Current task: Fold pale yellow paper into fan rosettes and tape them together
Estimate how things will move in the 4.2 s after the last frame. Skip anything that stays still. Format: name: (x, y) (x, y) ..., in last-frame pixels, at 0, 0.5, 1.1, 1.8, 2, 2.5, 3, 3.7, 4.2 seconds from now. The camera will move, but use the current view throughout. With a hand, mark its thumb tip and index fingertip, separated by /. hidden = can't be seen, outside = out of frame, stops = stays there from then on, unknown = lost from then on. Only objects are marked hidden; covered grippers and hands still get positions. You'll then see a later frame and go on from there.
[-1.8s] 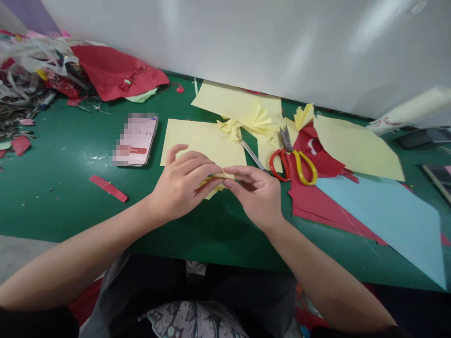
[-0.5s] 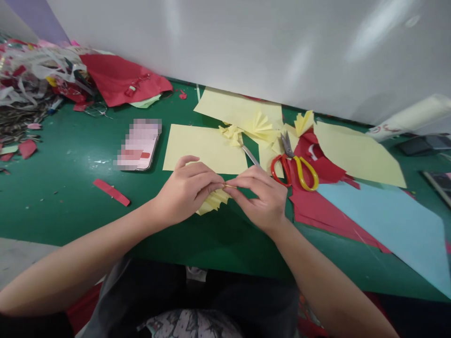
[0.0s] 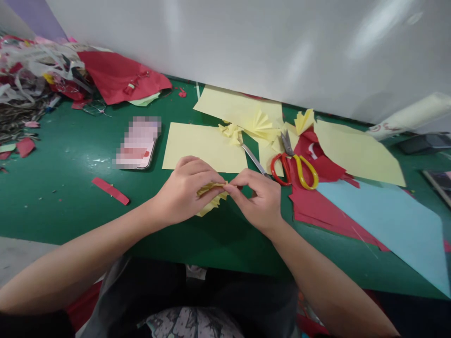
pleated pale yellow paper rosette: (211, 195) (213, 197) (220, 179) (223, 187) (223, 188) (221, 185) (217, 191) (216, 190) (221, 179)
left hand: (223, 187)/(223, 185) (223, 184)/(224, 188) (225, 187)/(225, 189) (220, 190)/(219, 195) (222, 190)/(222, 194) (225, 191)/(224, 194) (220, 187)/(226, 193) (220, 184)/(224, 191) (219, 184)/(222, 192)
right hand: (225, 185)/(230, 193) (225, 189)/(231, 195) (236, 171)/(242, 182) (237, 169)/(241, 180) (234, 170)/(240, 182) (237, 175)/(237, 179) (232, 184)/(230, 187) (230, 190)/(227, 190) (238, 173)/(245, 173)

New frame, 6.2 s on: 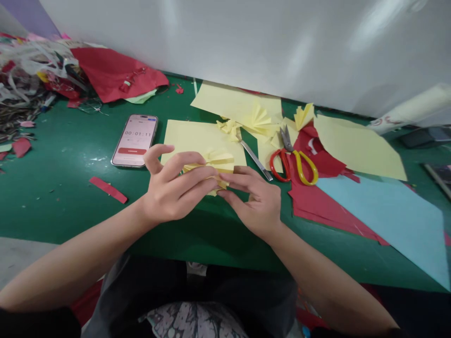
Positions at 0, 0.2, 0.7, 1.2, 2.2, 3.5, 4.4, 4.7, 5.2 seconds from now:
left hand: (213, 178)/(214, 183) (212, 179)/(214, 186) (213, 182)/(219, 187) (217, 183)/(215, 192) (215, 182)/(218, 193) (219, 184)/(216, 191) (214, 182)/(210, 196) (214, 184)/(215, 195) (216, 182)/(213, 192)
right hand: (220, 190)/(217, 179) (224, 188)/(226, 180) (226, 189)/(232, 187) (232, 175)/(240, 166) (225, 183)/(227, 176) (222, 184)/(221, 175) (224, 186)/(229, 175) (230, 181)/(239, 158) (227, 183)/(242, 159)

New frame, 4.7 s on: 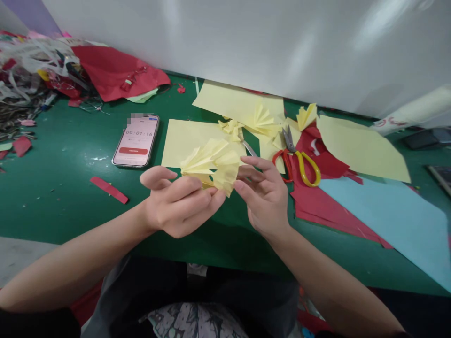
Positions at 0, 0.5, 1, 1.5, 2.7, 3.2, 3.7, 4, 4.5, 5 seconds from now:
pleated pale yellow paper rosette: (213, 165) (215, 171) (214, 170) (211, 167) (210, 172) (211, 173) (211, 173) (210, 174) (213, 174) (213, 170)
left hand: (216, 186)/(218, 197) (219, 184)/(215, 194) (219, 184)/(214, 195) (220, 188)/(216, 197) (220, 191)/(215, 200) (221, 190)/(216, 199) (220, 187)/(217, 194) (221, 190)/(216, 196) (217, 184)/(213, 194) (213, 178)/(213, 187)
right hand: (233, 183)/(243, 159) (229, 185)/(245, 161) (237, 178)/(233, 177) (222, 185)/(222, 177) (224, 187)/(218, 179) (225, 187)/(218, 179) (223, 188)/(224, 180) (224, 186)/(221, 182) (225, 187)/(219, 181) (223, 190)/(220, 175)

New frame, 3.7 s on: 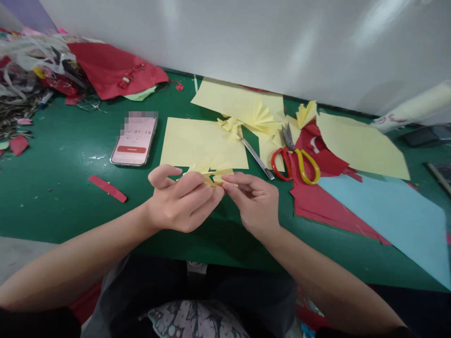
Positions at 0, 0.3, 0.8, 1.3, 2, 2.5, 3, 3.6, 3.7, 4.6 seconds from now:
left hand: (219, 185)/(216, 192) (220, 188)/(215, 194) (216, 182)/(212, 192) (212, 176)/(212, 185) (214, 178)/(213, 186) (216, 179)/(213, 187) (214, 176)/(213, 183) (212, 172)/(210, 181) (214, 175)/(213, 183) (218, 181)/(213, 193)
right hand: (222, 186)/(223, 178) (223, 184)/(220, 180) (224, 185)/(218, 179) (222, 188)/(219, 173) (220, 188)/(215, 172) (225, 186)/(215, 177) (224, 186)/(220, 192) (229, 182)/(224, 186) (227, 183)/(223, 187) (234, 177)/(227, 167)

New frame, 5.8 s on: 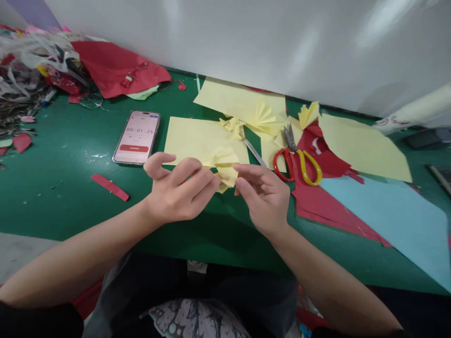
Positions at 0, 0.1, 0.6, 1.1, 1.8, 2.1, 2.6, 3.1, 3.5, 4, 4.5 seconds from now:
left hand: (214, 171)/(210, 184) (216, 174)/(210, 187) (220, 181)/(214, 194) (216, 174)/(211, 185) (213, 170)/(208, 182) (219, 181)/(213, 192) (218, 179)/(213, 188) (218, 180)/(214, 188) (218, 177)/(211, 189) (220, 183)/(214, 193) (219, 182)/(215, 191)
right hand: (235, 178)/(232, 166) (240, 174)/(236, 164) (237, 172)/(232, 165) (228, 185)/(223, 173) (227, 184)/(222, 176) (231, 174)/(227, 167) (231, 177)/(225, 170) (228, 176)/(226, 169) (232, 175)/(234, 160) (232, 175)/(232, 174) (233, 177)/(225, 172)

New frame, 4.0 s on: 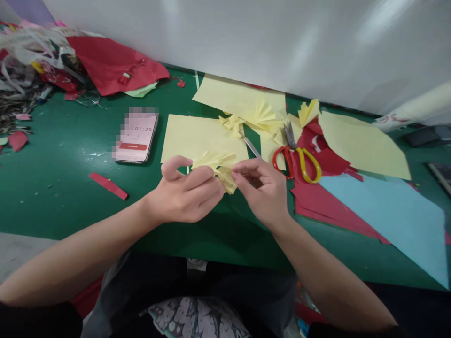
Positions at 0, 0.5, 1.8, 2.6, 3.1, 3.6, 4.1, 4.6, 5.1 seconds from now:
pleated pale yellow paper rosette: (215, 169) (215, 170) (216, 166) (220, 178) (229, 154) (219, 146) (227, 151) (224, 157) (223, 155)
left hand: (219, 181)/(213, 191) (219, 180)/(215, 189) (217, 176)/(213, 186) (212, 164)/(212, 139) (220, 158)/(212, 149) (215, 157)/(192, 126) (224, 167)/(220, 148) (233, 172)/(222, 143) (233, 175)/(228, 150)
right hand: (232, 173)/(232, 172) (232, 175)/(224, 170) (226, 175)/(226, 170) (243, 166)/(242, 170) (258, 154)/(261, 152) (243, 161)/(244, 161) (247, 163)/(247, 163) (238, 173)/(240, 175) (242, 170)/(242, 170)

